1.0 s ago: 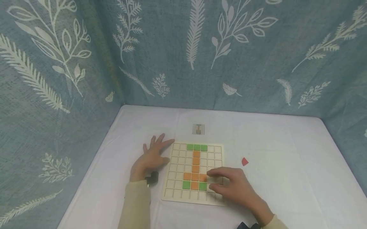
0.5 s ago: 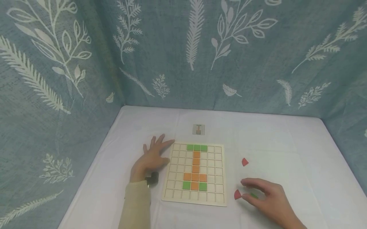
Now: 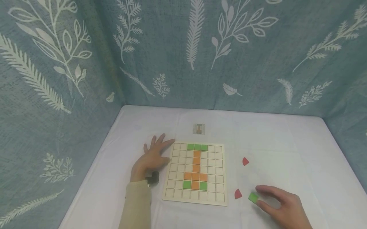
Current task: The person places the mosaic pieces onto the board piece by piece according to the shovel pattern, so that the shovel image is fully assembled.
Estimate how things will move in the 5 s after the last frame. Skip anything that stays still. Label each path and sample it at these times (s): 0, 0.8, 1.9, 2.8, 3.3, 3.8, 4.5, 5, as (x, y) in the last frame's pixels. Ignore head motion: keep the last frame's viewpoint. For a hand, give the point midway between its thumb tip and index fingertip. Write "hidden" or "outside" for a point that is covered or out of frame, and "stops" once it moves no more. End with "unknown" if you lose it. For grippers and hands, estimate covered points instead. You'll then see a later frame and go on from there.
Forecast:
green square tile: (253, 197) (253, 198) (253, 194) (217, 186) (201, 188) (196, 195) stops
right hand: (245, 193) (245, 197) (246, 192) (211, 183) (196, 186) (189, 192) stops

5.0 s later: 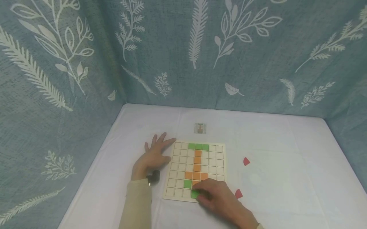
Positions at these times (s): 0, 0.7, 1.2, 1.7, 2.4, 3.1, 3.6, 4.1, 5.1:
red quarter-circle tile: (247, 162) (247, 162) (247, 162) (246, 162) (245, 161) (242, 162) (226, 168) (208, 177) (187, 193)
right hand: (188, 190) (222, 161) (239, 158) (239, 159) (237, 159) (235, 160) (220, 166) (203, 175) (180, 192)

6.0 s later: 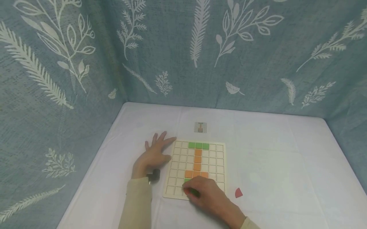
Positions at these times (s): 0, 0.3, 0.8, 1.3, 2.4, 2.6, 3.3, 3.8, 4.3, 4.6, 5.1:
right hand: (178, 189) (178, 189) (194, 184) (221, 185) (228, 187) (230, 187) (229, 195) (223, 194) stops

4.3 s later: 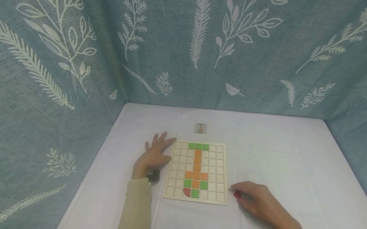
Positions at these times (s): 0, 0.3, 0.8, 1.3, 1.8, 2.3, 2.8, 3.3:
red quarter-circle tile: (237, 195) (237, 195) (237, 196) (232, 191) (215, 191) (205, 193) stops
right hand: (225, 192) (226, 193) (224, 193) (220, 189) (202, 189) (192, 191) stops

